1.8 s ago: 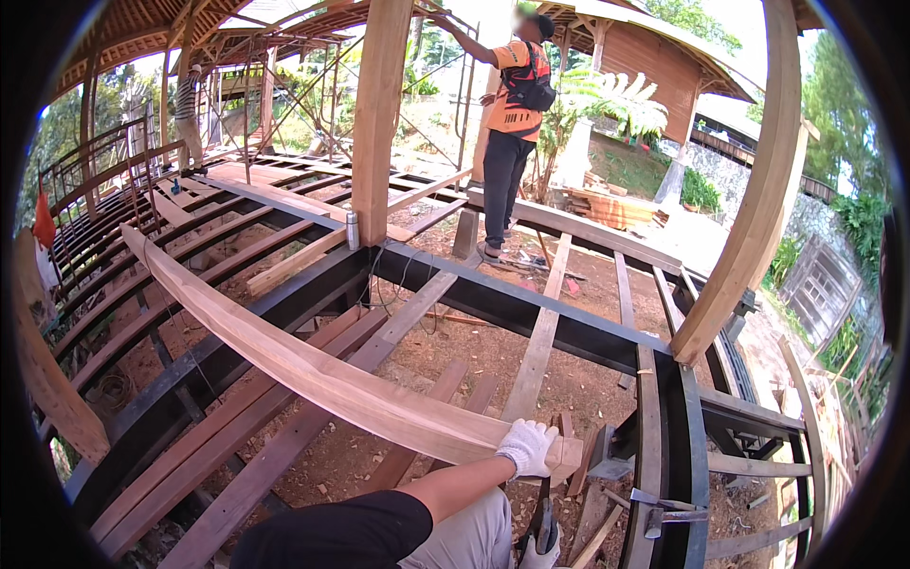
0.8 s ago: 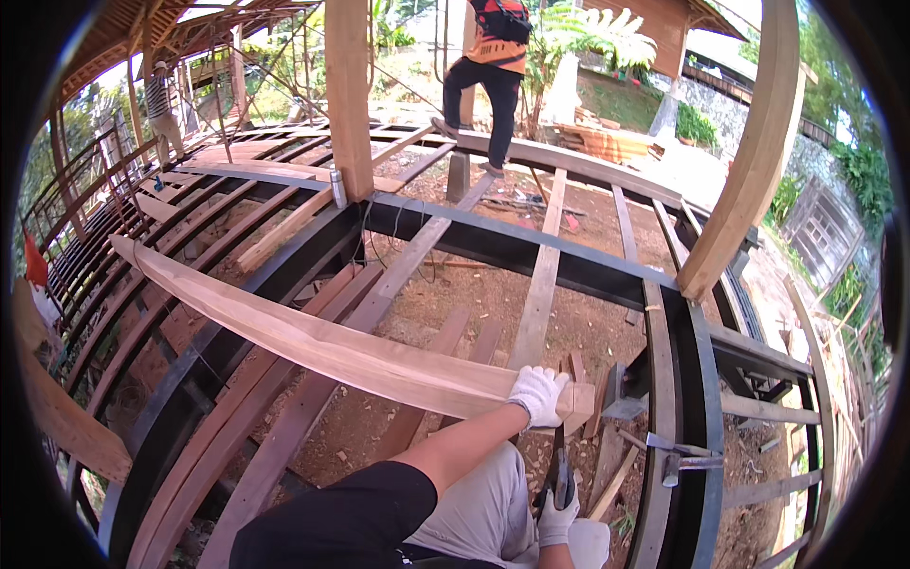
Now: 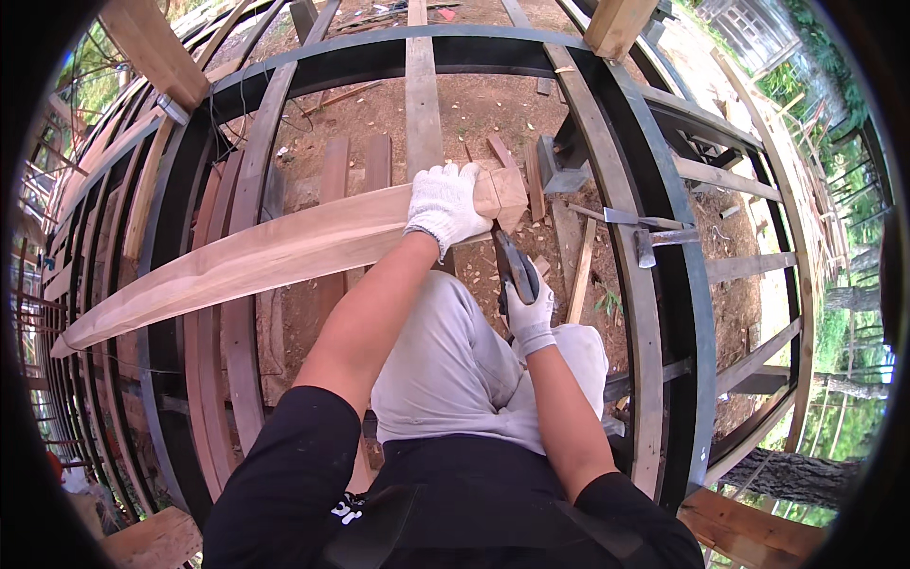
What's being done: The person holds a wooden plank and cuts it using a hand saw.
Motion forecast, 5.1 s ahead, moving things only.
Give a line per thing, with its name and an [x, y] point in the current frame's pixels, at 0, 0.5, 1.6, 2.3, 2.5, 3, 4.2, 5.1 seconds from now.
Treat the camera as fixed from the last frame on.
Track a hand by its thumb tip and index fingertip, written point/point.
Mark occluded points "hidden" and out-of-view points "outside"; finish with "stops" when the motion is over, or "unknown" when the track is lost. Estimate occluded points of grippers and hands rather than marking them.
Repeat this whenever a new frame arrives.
hand saw with black handle: [502, 242] [511, 254] [501, 250] [496, 256] [517, 307] [514, 313] [506, 285] [511, 308]
right hand: [503, 283]/[521, 256] [510, 297]/[530, 273] [495, 291]/[514, 263] [493, 300]/[513, 271] [519, 363]/[536, 328] [519, 382]/[540, 344] [508, 344]/[527, 311] [516, 373]/[532, 334]

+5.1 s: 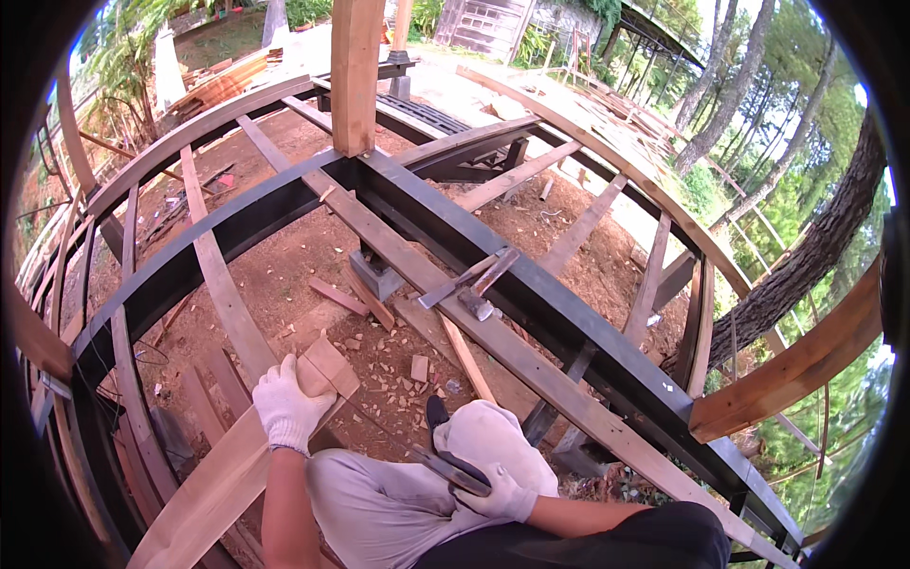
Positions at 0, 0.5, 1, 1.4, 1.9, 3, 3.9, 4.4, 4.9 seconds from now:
hand saw with black handle: [398, 441] [397, 443] [393, 446] [354, 385] [357, 387] [345, 389] [348, 391] [348, 455] [356, 425]
left hand: [329, 400]/[289, 361] [329, 400]/[288, 360] [332, 405]/[292, 365] [327, 376]/[294, 343] [326, 381]/[290, 347] [316, 377]/[279, 345] [326, 369]/[294, 353] stops
right hand: [441, 485]/[430, 448] [444, 488]/[436, 451] [436, 485]/[429, 449] [383, 421]/[384, 391] [391, 423]/[389, 393] [369, 421]/[365, 389] [373, 425]/[371, 392] [427, 493]/[417, 471] [409, 451]/[409, 433]

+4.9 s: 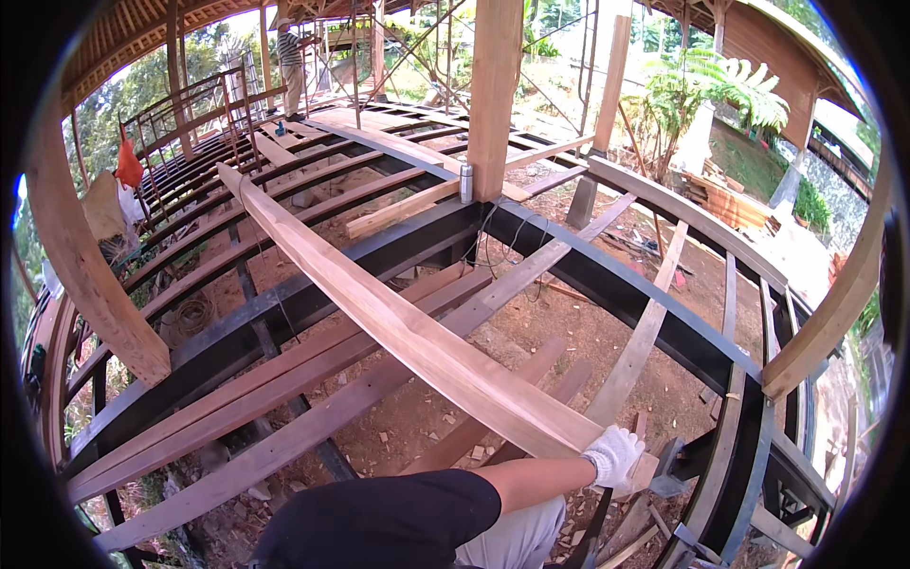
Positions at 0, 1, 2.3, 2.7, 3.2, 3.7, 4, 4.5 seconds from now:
hand saw with black handle: [599, 518] [604, 514] [598, 520] [598, 520] [601, 516] [602, 513] [582, 537] [582, 543]
right hand: [583, 563]/[595, 558] [591, 537]/[605, 534] outside/[597, 567] [577, 561]/[593, 557] [584, 560]/[591, 562] [583, 541]/[606, 535] outside outside

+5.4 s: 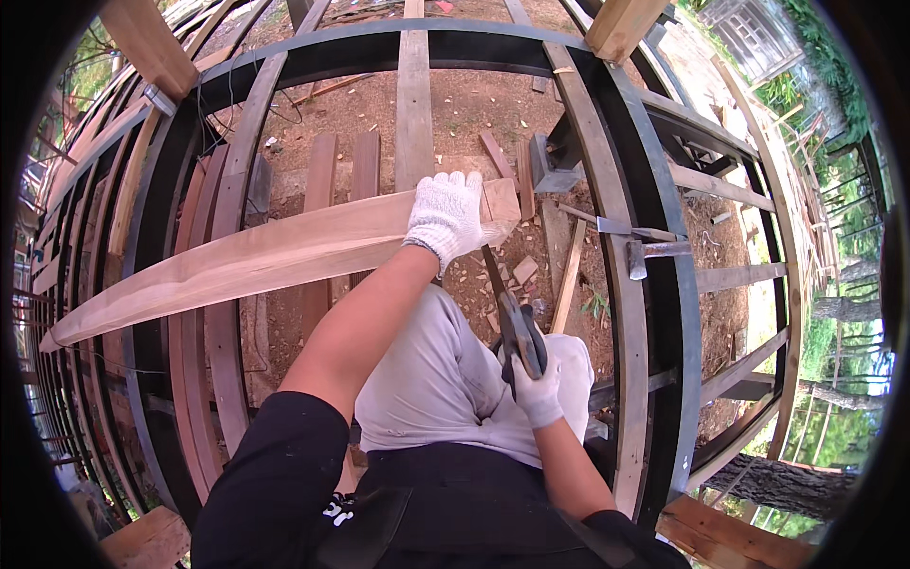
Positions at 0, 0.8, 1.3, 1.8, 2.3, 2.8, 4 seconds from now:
hand saw with black handle: [500, 292] [509, 282] [507, 302] [506, 315] [504, 317] [503, 305] [492, 245]
left hand: [497, 228]/[473, 182] [516, 227]/[490, 187] [503, 221]/[474, 182] [497, 219]/[471, 182] [495, 217]/[467, 178] [494, 216]/[468, 174] [480, 224]/[462, 166]
right hand: [512, 359]/[527, 326] [516, 344]/[535, 311] [523, 382]/[535, 345] [525, 405]/[540, 367] [523, 411]/[540, 376] [522, 398]/[538, 363] [489, 282]/[501, 274]

